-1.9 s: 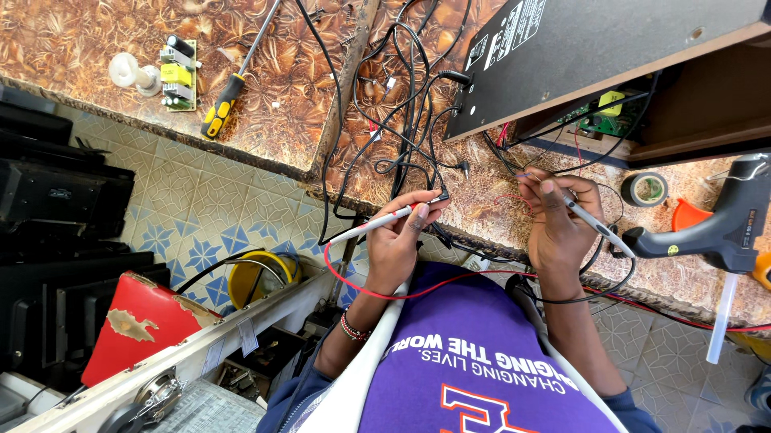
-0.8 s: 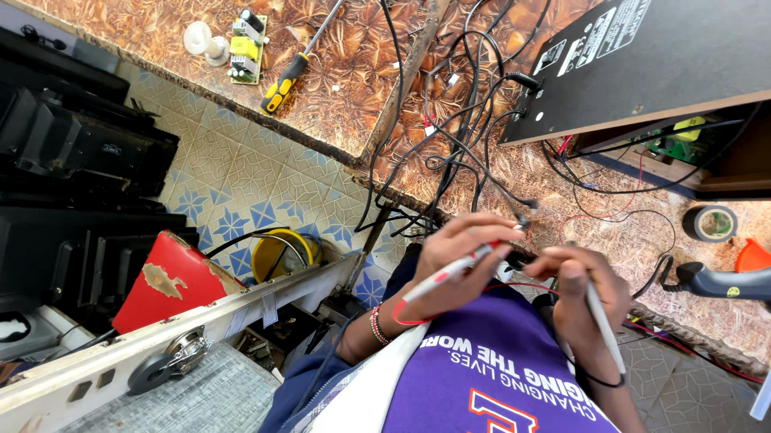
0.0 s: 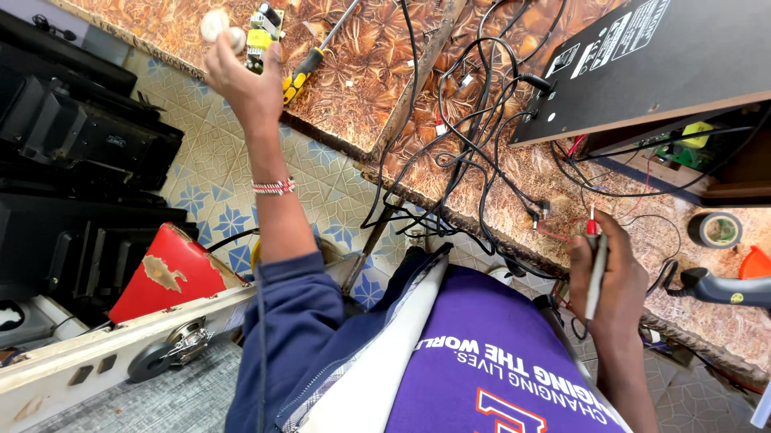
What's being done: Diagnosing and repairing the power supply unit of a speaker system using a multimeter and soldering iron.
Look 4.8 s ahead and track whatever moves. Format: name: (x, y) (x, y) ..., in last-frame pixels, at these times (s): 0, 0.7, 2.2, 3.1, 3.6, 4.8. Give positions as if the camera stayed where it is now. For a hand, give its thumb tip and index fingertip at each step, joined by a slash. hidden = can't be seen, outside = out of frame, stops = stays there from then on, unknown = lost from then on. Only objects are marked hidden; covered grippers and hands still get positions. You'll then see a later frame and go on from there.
red multimeter probe: (596, 267) (607, 266) (663, 315) (640, 309) (645, 314) (568, 211)
power supply circuit board: (261, 38) (457, 160) (569, 251) (547, 259) (549, 252) (421, 212)
left hand: (274, 42)/(225, 33) (428, 177)/(432, 160) (541, 265)/(530, 203) (242, 40)/(243, 46) (267, 56)/(283, 87) (412, 220)/(424, 204)
right hand: (576, 240)/(596, 216) (590, 226)/(595, 219) (626, 277)/(616, 275) (610, 269)/(606, 280) (611, 267)/(606, 277) (492, 113)/(461, 93)

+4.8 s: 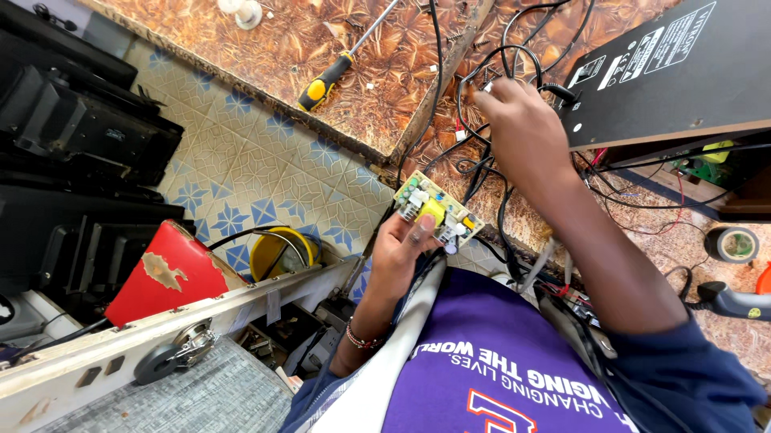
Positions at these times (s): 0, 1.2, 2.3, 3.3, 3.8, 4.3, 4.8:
power supply circuit board: (437, 212) (524, 224) (551, 239) (552, 242) (553, 247) (560, 247) (567, 251)
small white plastic connector: (488, 87) (591, 254) (572, 238) (579, 249) stops
left hand: (429, 219)/(439, 204) (530, 244)/(527, 221) (561, 263)/(555, 224) (563, 267)/(560, 230) (565, 266)/(564, 227) (572, 266)/(574, 227) (573, 267)/(580, 229)
right hand: (510, 115)/(480, 94) (609, 265)/(609, 254) (579, 247)/(582, 245) (599, 258)/(606, 254) (594, 258)/(606, 258) (582, 253)/(593, 255) (586, 252)/(598, 254)

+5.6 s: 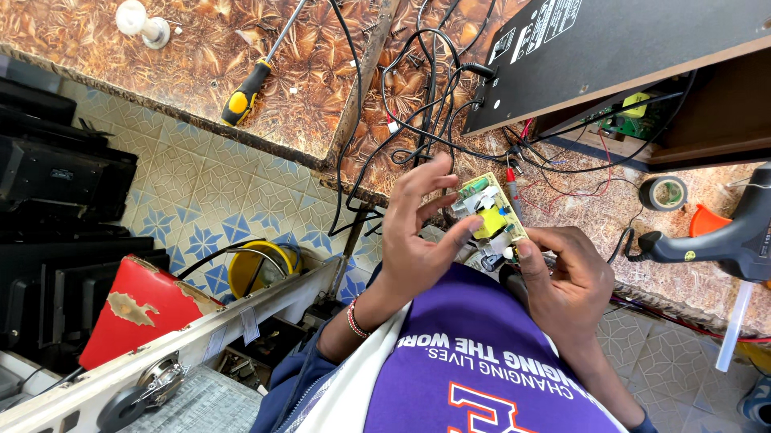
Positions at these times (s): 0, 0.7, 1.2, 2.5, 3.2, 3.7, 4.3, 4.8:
power supply circuit board: (490, 219) (490, 233) (496, 232) (500, 230) (500, 229) (499, 234) (504, 225) (489, 225)
left hand: (478, 219)/(445, 159) (460, 200)/(463, 200) (471, 208)/(464, 191) (462, 197)/(464, 185) (465, 204)/(464, 196) (467, 208)/(464, 199) (470, 203)/(471, 192) (461, 199)/(460, 193)
right hand: (520, 242)/(526, 227) (461, 278)/(525, 206) (540, 281)/(499, 216) (562, 241)/(484, 240) (477, 267)/(519, 222) (472, 266)/(517, 228) (526, 269)/(514, 212) (500, 268)/(499, 214)

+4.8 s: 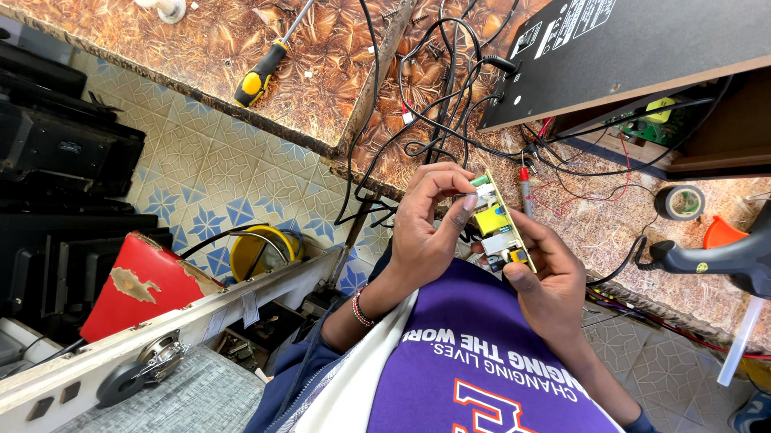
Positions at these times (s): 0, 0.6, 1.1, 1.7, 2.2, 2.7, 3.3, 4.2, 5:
power supply circuit board: (498, 224) (486, 227) (495, 221) (494, 222) (491, 225) (440, 187) (344, 101) (338, 94) (338, 94)
left hand: (471, 195)/(470, 189) (459, 197)/(454, 199) (475, 193)/(474, 180) (468, 188)/(469, 184) (462, 193)/(465, 189) (401, 161)/(406, 158) (334, 59)/(337, 59) (340, 118)/(354, 101) (464, 371)/(444, 373)
right hand: (505, 267)/(508, 213) (482, 270)/(500, 217) (507, 260)/(499, 208) (511, 254)/(489, 211) (518, 252)/(487, 211) (515, 254)/(483, 203) (512, 253)/(471, 231) (524, 251)/(500, 231) (566, 234)/(575, 211)

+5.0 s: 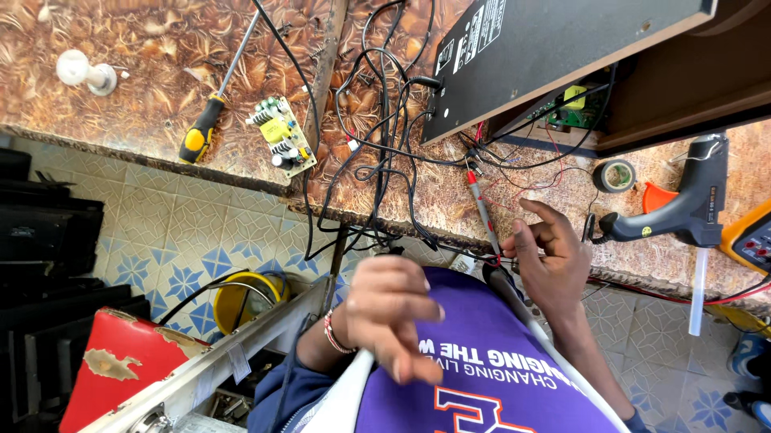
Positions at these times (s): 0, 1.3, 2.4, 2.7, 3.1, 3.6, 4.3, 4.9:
white solder wire spool: (87, 72) (87, 72) (87, 72) (87, 72) (87, 72) (87, 72) (22, 142) (426, 250)
thin red and black wires: (534, 188) (504, 230) (498, 231) (500, 233) (499, 233) (497, 254) (499, 249) (470, 253)
left hand: (441, 377)/(415, 384) (496, 235)/(504, 222) (491, 234)/(493, 229) (495, 234)/(497, 231) (493, 234)/(495, 229) (285, 184)/(275, 178) (55, 139)/(51, 116) (467, 267)/(465, 258)
right hand: (519, 225)/(522, 202) (514, 232)/(511, 223) (507, 234)/(507, 230) (503, 238)/(498, 249) (500, 238)/(500, 230) (509, 242)/(496, 258) (505, 245)/(496, 258) (476, 252)/(474, 259)

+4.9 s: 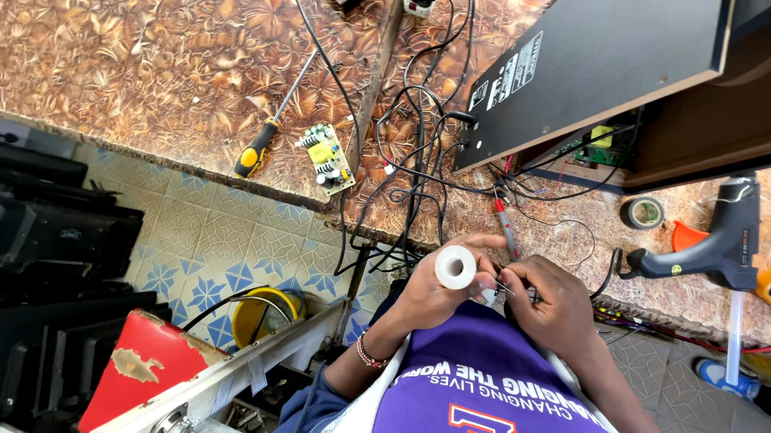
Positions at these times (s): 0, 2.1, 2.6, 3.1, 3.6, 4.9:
white solder wire spool: (457, 268) (443, 236) (451, 240) stops
soldering iron: hidden (617, 200) (649, 340) (630, 320) (627, 320) (623, 317)
thin red and black wires: (500, 272) (492, 237) (515, 240) (520, 236) (517, 234) (512, 233)
left hand: (497, 285)/(494, 276) (478, 243)/(477, 245) (488, 245)/(489, 246) (490, 240)/(488, 236) (490, 238)/(486, 235) (486, 232)/(484, 237)
right hand: (505, 272)/(503, 280) (595, 229)/(586, 234) (701, 371)/(659, 337) (674, 339)/(635, 309) (666, 341)/(636, 313) (663, 338)/(633, 309)

